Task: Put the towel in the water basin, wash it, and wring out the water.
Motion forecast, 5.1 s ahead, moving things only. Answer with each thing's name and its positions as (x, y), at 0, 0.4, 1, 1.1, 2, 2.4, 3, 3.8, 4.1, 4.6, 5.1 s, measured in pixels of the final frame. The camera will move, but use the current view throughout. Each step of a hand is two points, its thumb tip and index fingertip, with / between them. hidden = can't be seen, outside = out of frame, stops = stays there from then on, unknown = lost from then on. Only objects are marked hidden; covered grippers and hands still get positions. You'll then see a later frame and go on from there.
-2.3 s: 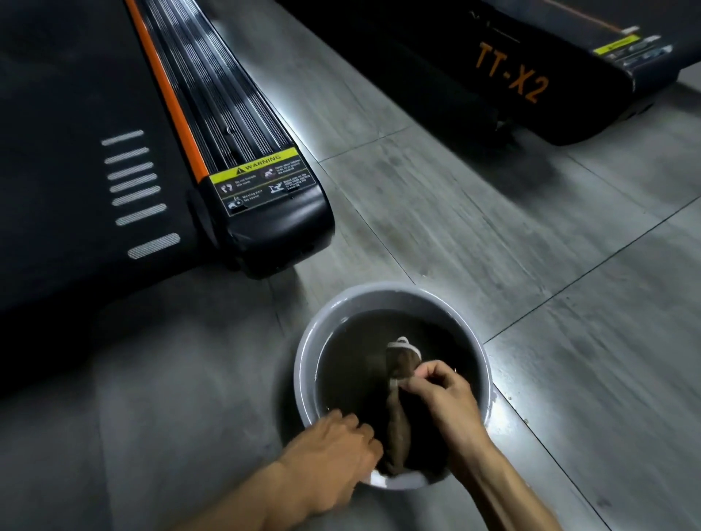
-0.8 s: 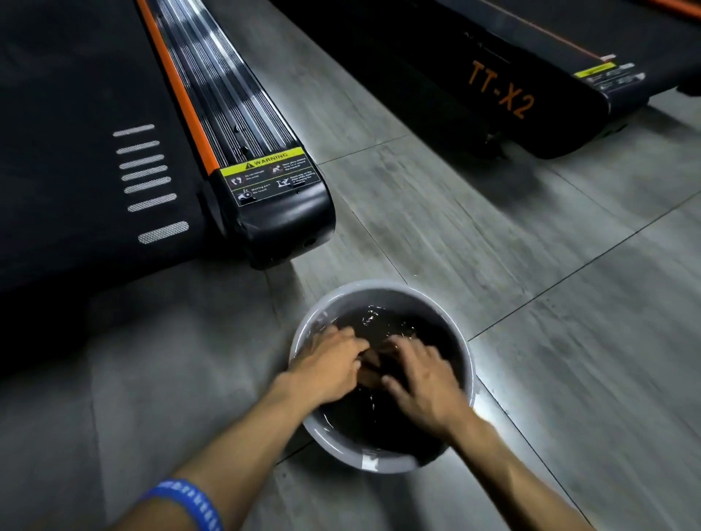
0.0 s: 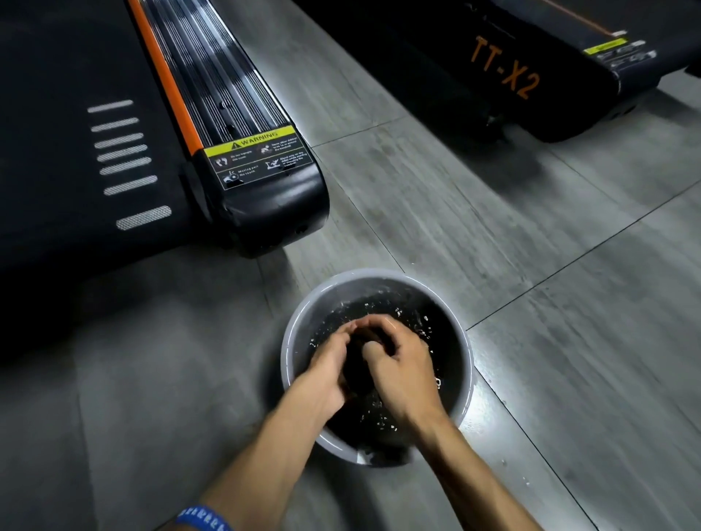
gray plastic basin: (377, 367) (377, 367) (377, 367) (377, 367) (374, 368) (337, 372) hidden hidden hidden hidden hidden
brown towel with white trim: (363, 356) (367, 370) (381, 354) (382, 349) (358, 363) (307, 352) hidden hidden hidden hidden hidden
left hand: (357, 328)/(371, 333) (364, 326)/(375, 346) (353, 342)/(366, 337) (356, 352)/(377, 318) (301, 351)/(297, 287) (238, 370)/(234, 291) unknown
right hand: (360, 345)/(352, 323) (372, 327)/(378, 340) (397, 350)/(397, 344) (388, 360)/(386, 335) (447, 342)/(435, 297) (417, 342)/(401, 277) unknown

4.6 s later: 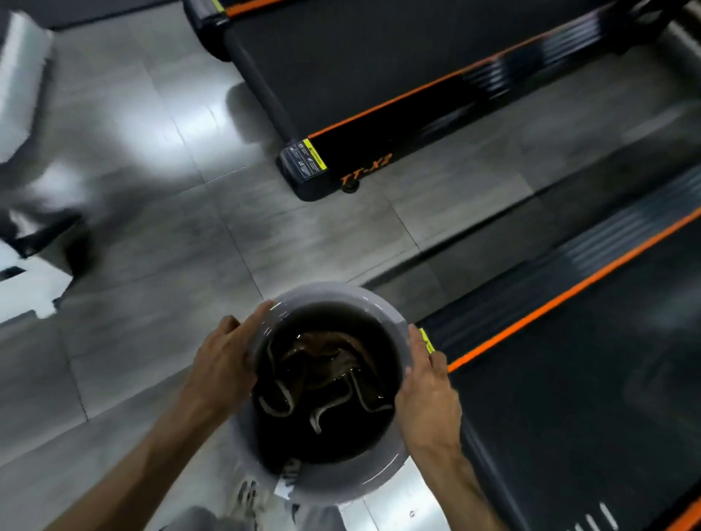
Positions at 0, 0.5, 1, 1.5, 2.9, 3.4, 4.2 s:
gray plastic basin: (325, 392) (259, 257) (195, 186) (228, 171) (239, 240) stops
brown towel with white trim: (322, 367) (257, 245) (193, 183) (226, 172) (232, 240) (235, 243) (227, 238)
left hand: (253, 351)/(272, 296) (192, 263)/(190, 209) (138, 203)/(117, 168) (189, 206)/(163, 198) (225, 273)/(203, 267) (248, 257)/(223, 246) (216, 242)/(224, 235)
right hand: (406, 372)/(414, 318) (323, 224)/(325, 198) (240, 149)/(239, 134) (247, 137)/(233, 127) (237, 214)/(218, 207) (247, 238)/(226, 240) (221, 238)/(213, 236)

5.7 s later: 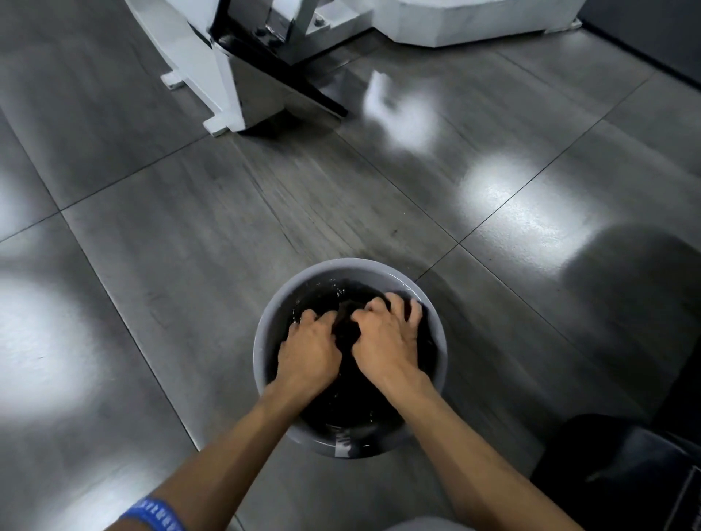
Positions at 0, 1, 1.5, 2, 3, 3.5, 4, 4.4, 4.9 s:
brown towel with white trim: (346, 331) (363, 299) (359, 298) (365, 301) (358, 319) (370, 341) (361, 340) (356, 343) (359, 307)
left hand: (331, 331)/(336, 316) (358, 340)/(350, 310) (366, 318)/(360, 288) (355, 331)/(356, 303) (361, 338)/(362, 312) (360, 326)/(370, 301) (352, 326)/(358, 306) (351, 355)/(353, 342) (353, 335)/(373, 303)
right hand: (360, 332)/(353, 313) (398, 305)/(387, 281) (362, 328)/(363, 295) (395, 324)/(384, 285) (376, 306)/(364, 296) (352, 344)/(340, 334) (353, 356)/(346, 335) (363, 327)/(358, 313) (351, 338)/(355, 287)

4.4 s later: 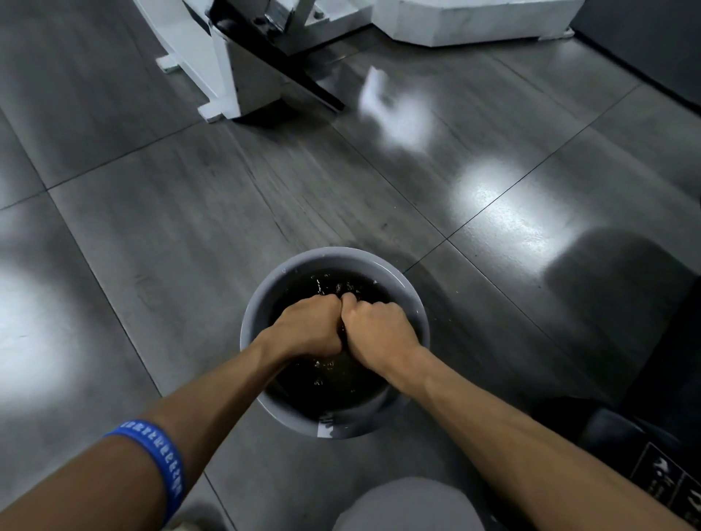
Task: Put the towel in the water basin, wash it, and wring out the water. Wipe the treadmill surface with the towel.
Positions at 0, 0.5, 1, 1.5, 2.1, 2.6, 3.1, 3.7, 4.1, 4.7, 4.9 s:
brown towel with white trim: (343, 328) (347, 292) (530, 112) hidden hidden hidden hidden hidden hidden hidden hidden
left hand: (337, 340)/(340, 327) (339, 318)/(360, 289) (546, 75)/(499, 43) unknown
right hand: (350, 313)/(346, 300) (338, 321)/(344, 272) (622, 114)/(531, 171) unknown

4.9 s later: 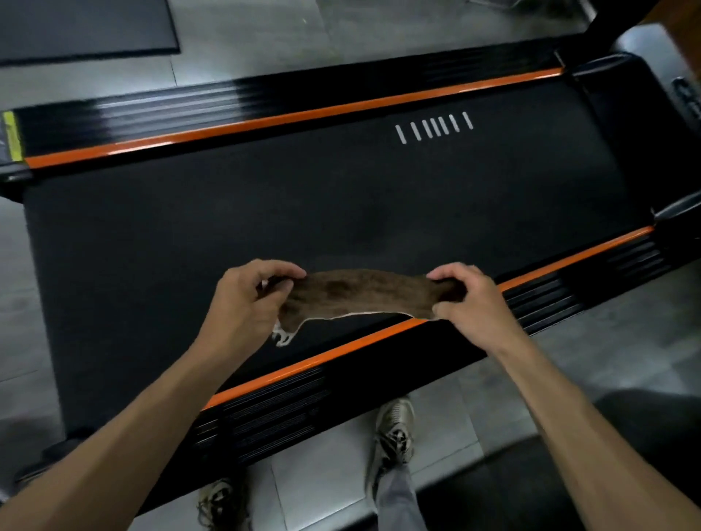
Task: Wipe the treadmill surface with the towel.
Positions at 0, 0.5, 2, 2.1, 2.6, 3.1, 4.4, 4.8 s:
brown towel with white trim: (361, 294) (420, 276) (484, 219) (485, 219) (475, 215) (561, 165) (507, 205) (511, 208)
left hand: (294, 285)/(310, 275) (358, 284)/(367, 267) (437, 209)/(438, 219) (439, 203)/(444, 212) (476, 192)/(488, 185) (474, 222)/(459, 192) (463, 256)/(459, 207) (463, 263)/(457, 211)
right hand: (439, 306)/(427, 281) (488, 271)/(467, 255) (525, 202)/(528, 210) (518, 189)/(521, 195) (500, 181)/(477, 186) (550, 162)/(547, 164) (496, 226)/(497, 205) (499, 225)/(498, 206)

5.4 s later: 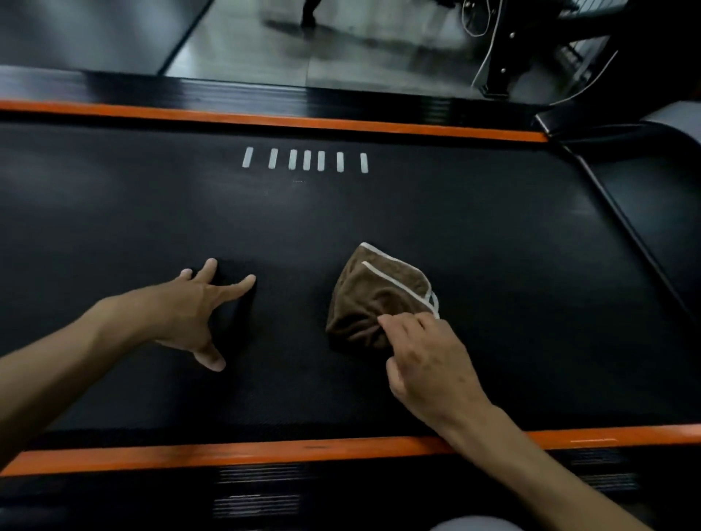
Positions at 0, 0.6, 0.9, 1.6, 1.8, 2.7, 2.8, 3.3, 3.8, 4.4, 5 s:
brown towel with white trim: (380, 299) (382, 293) (442, 272) (455, 316) (579, 299) (460, 332) (474, 323) (440, 279) (618, 257) (435, 242) (444, 225)
left hand: (221, 371)/(255, 272) (310, 316)/(309, 272) (362, 334)/(355, 270) (381, 312)/(380, 260) (393, 315)/(384, 261) (396, 320)/(383, 264) (398, 320)/(385, 263) (381, 291)/(381, 260) (422, 295)/(393, 226) (401, 300)/(389, 226) (376, 287)/(384, 212)
right hand: (396, 351)/(381, 325) (379, 331)/(371, 298) (456, 303)/(442, 283) (491, 347)/(472, 318) (589, 317)/(586, 299) (466, 359)/(463, 323) (502, 340)/(496, 316) (446, 296)/(446, 288) (613, 270)/(622, 268) (461, 261)/(454, 245) (446, 245)/(439, 235)

